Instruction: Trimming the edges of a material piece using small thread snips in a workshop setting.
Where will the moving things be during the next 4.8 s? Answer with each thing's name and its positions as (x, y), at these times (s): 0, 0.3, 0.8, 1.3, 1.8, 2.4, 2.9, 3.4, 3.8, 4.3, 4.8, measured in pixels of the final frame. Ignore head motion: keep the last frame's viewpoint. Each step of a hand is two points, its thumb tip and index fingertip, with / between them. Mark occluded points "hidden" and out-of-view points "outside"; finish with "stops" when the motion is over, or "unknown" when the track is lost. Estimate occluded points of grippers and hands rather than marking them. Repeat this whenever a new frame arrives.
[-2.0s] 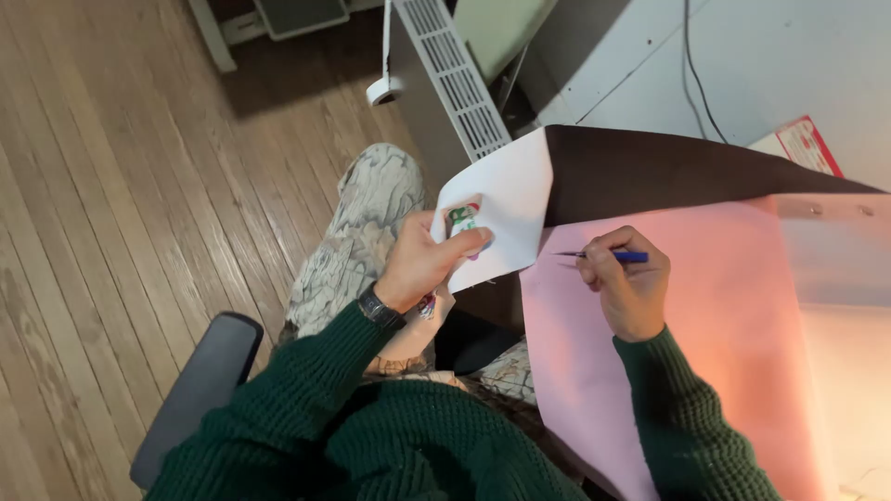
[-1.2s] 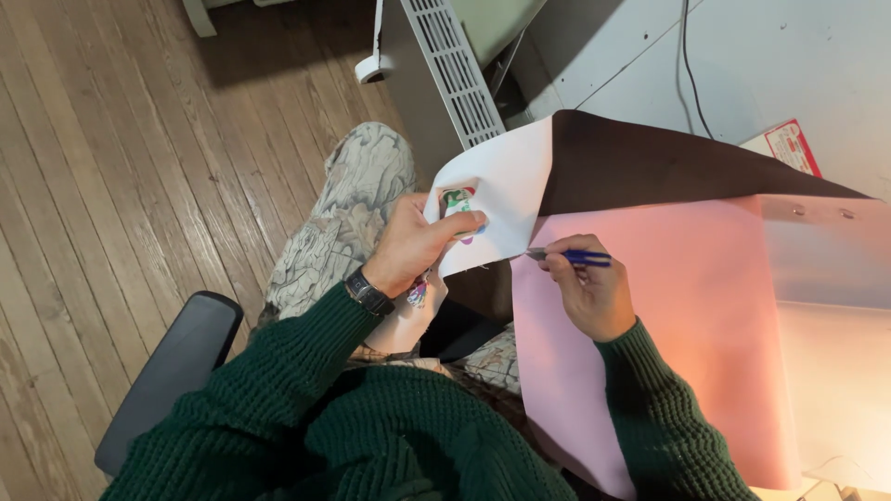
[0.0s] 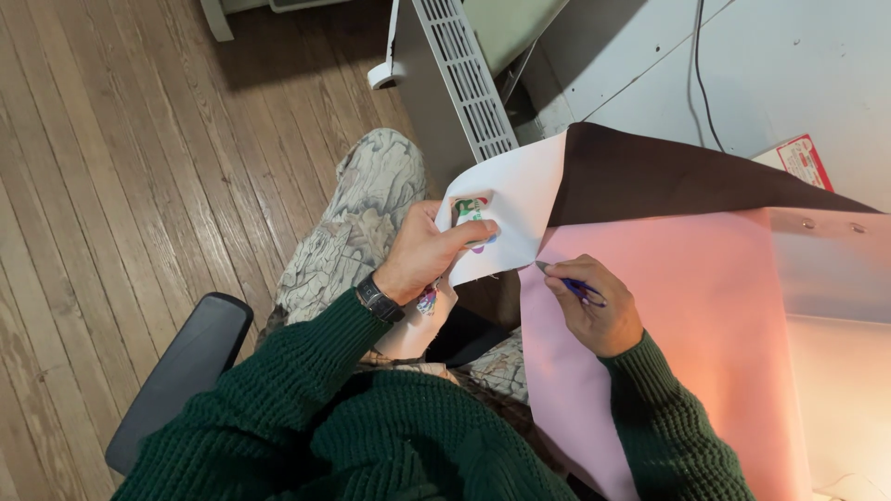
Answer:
blue thread snips: (571, 281) (589, 271) (584, 276) (578, 277) (595, 259) (578, 264) (587, 260) (583, 259) (579, 261) (590, 267) (581, 340)
sewn pink, black and white fabric piece: (668, 267) (671, 270) (673, 272) (673, 272) (670, 273) (671, 278) (670, 276) (673, 277) (672, 275) (667, 272) (709, 324)
left hand: (496, 227)/(485, 233) (498, 228)/(486, 232) (502, 229)/(488, 234) (505, 231)/(491, 233) (484, 223)/(471, 223) (496, 224)/(480, 223) (484, 209)/(468, 212) (490, 209)/(475, 208) (490, 203)/(474, 206) (471, 184)/(452, 160) (537, 273)/(574, 95)
right hand: (549, 275)/(547, 271) (573, 265)/(567, 262) (569, 272)/(563, 264) (558, 271)/(555, 265) (583, 254)/(575, 249) (561, 260)/(556, 255) (575, 256)/(567, 251) (565, 253)/(561, 252) (560, 254)/(557, 250) (575, 263)/(569, 269) (580, 327)/(572, 337)

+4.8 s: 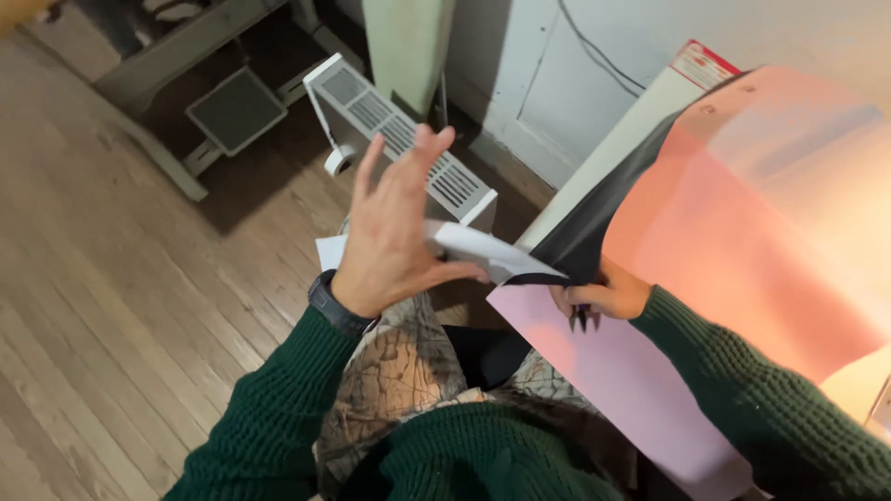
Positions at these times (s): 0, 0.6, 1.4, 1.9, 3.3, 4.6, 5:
blue thread snips: (581, 309) (572, 258) (566, 280) (576, 288) (584, 277) (580, 286) (611, 238)
sewn pink, black and white fabric piece: (668, 248) (684, 244) (672, 235) (657, 235) (638, 215) (628, 211) (638, 200)
left hand: (500, 276)/(427, 135) (519, 287)/(473, 167) (495, 282)/(496, 260) (500, 278)/(500, 252) (512, 265)/(512, 246) (523, 288)/(510, 255) (532, 287)/(510, 253)
right hand: (574, 299)/(572, 310) (568, 271)/(550, 258) (556, 294)/(544, 264) (574, 280)/(551, 285) (565, 291)/(565, 273) (559, 296)/(565, 286) (594, 243)/(595, 244)

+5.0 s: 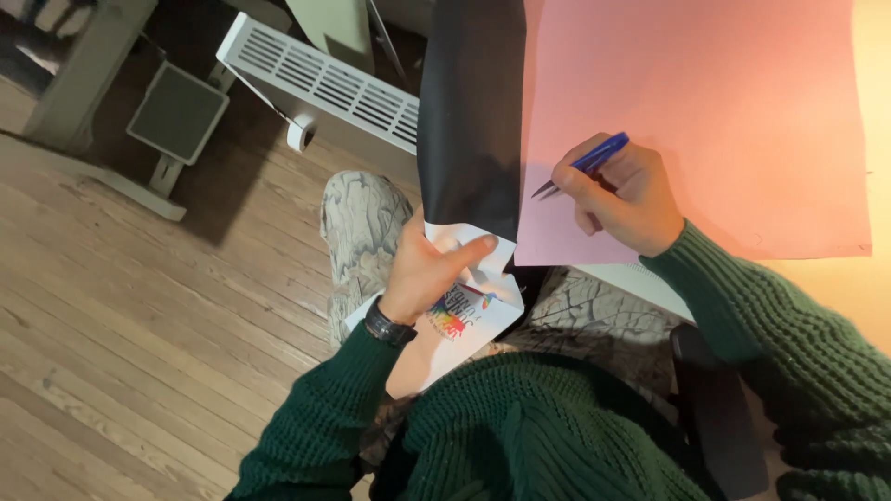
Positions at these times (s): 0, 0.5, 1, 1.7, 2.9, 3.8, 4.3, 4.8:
blue thread snips: (582, 166) (555, 207) (564, 235) (563, 232) (570, 201) (561, 210) (573, 194) (561, 191)
sewn pink, black and white fabric piece: (601, 111) (600, 114) (599, 128) (597, 129) (632, 117) (601, 104) (572, 120) (549, 135)
left hand: (510, 247)/(479, 214) (505, 241)/(475, 197) (500, 247)/(484, 203) (495, 248)/(483, 208) (506, 250)/(449, 232) (525, 270)/(536, 245) (517, 293)/(522, 260) (513, 288)/(523, 266)
right hand: (564, 178)/(566, 178) (530, 221)/(527, 215) (543, 255)/(541, 240) (543, 251)/(545, 241) (564, 197)/(556, 206) (561, 236)/(549, 219) (570, 206)/(558, 213) (560, 210)/(552, 208)

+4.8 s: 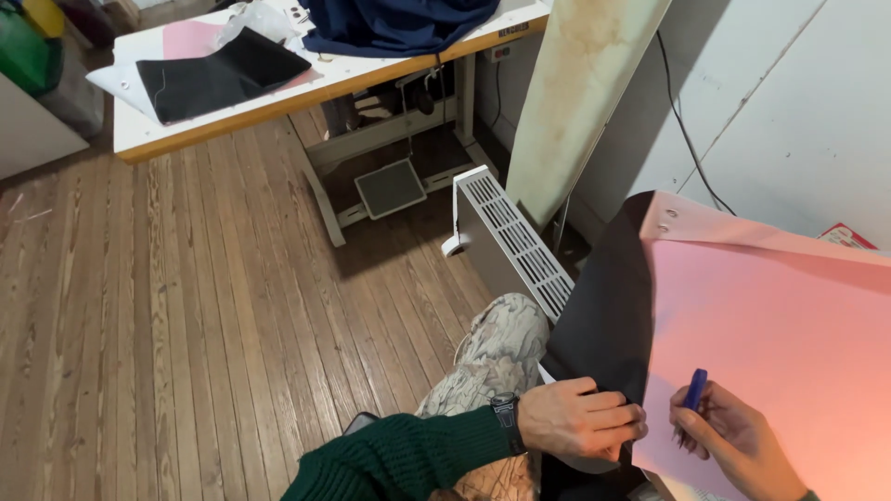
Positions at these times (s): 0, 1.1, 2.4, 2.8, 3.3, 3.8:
blue thread snips: (691, 401) (677, 413) (684, 421) (674, 420) (686, 429) (680, 411)
sewn pink, black and white fabric piece: (724, 341) (748, 337) (742, 331) (732, 325) (719, 325) (706, 343)
left hand: (623, 434)/(644, 422) (631, 412)/(626, 403) (637, 398)/(627, 393) (629, 401)/(614, 395) (625, 415)/(616, 399) (607, 420)/(612, 419)
right hand: (683, 414)/(673, 410) (650, 423)/(670, 403) (650, 417)/(681, 414) (641, 418)/(669, 414) (659, 440)/(681, 435) (664, 424)/(678, 401)

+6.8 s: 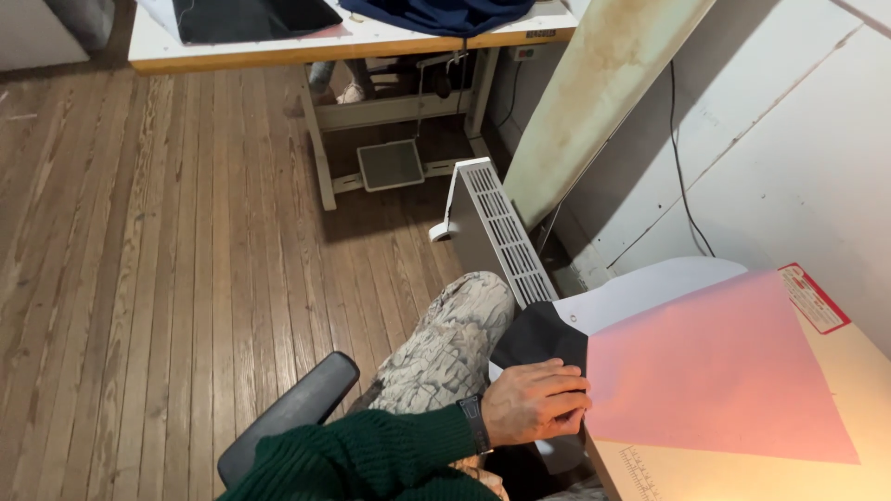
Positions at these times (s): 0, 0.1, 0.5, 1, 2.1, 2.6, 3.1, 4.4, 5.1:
blue thread snips: hidden hidden (673, 403) (662, 422) (661, 394) (657, 387) (658, 399) (669, 402) (647, 396)
sewn pink, black and white fabric piece: (675, 362) (674, 363) (676, 364) (685, 363) (696, 360) (696, 359) (696, 364) (705, 366) (709, 342)
left hand: (581, 409)/(582, 407) (580, 411)/(583, 408) (586, 422)/(590, 414) (591, 421)/(592, 414) (599, 420)/(603, 414) (592, 416)/(593, 408) (593, 417)/(590, 406) (597, 420)/(594, 412) (605, 400)/(602, 393)

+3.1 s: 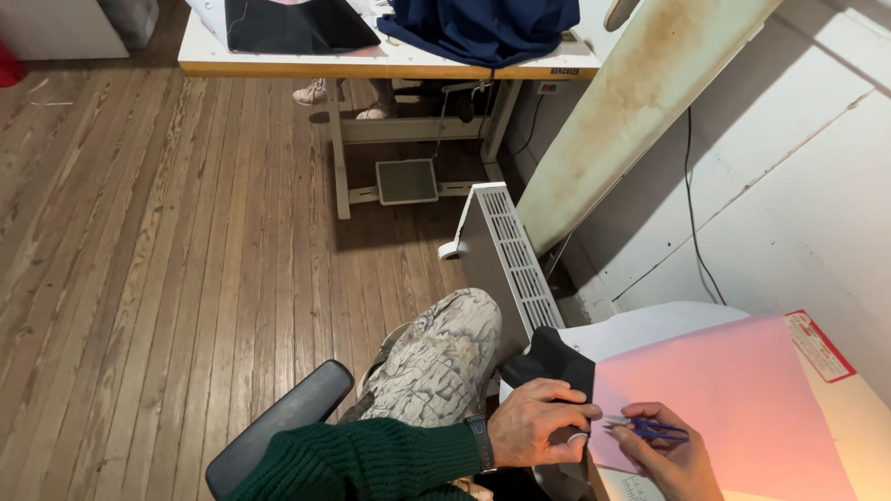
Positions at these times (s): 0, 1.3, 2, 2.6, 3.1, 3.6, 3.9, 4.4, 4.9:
blue thread snips: (646, 429) (657, 432) (634, 422) (633, 428) (633, 424) (638, 422) (638, 423) (656, 404) (619, 409)
sewn pink, black and white fabric piece: (682, 392) (691, 395) (697, 372) (689, 372) (689, 373) (692, 372) stops
left hand: (578, 438)/(576, 427) (582, 441)/(580, 433) (592, 422)/(589, 415) (596, 415)/(592, 412) stops
right hand: (620, 434)/(622, 419) (653, 415)/(634, 416) (602, 428)/(605, 417) (603, 428)/(607, 422) (605, 425)/(607, 420) (606, 422)/(610, 417) (607, 422)/(610, 418) (632, 403)/(631, 397) (624, 390)/(625, 387)

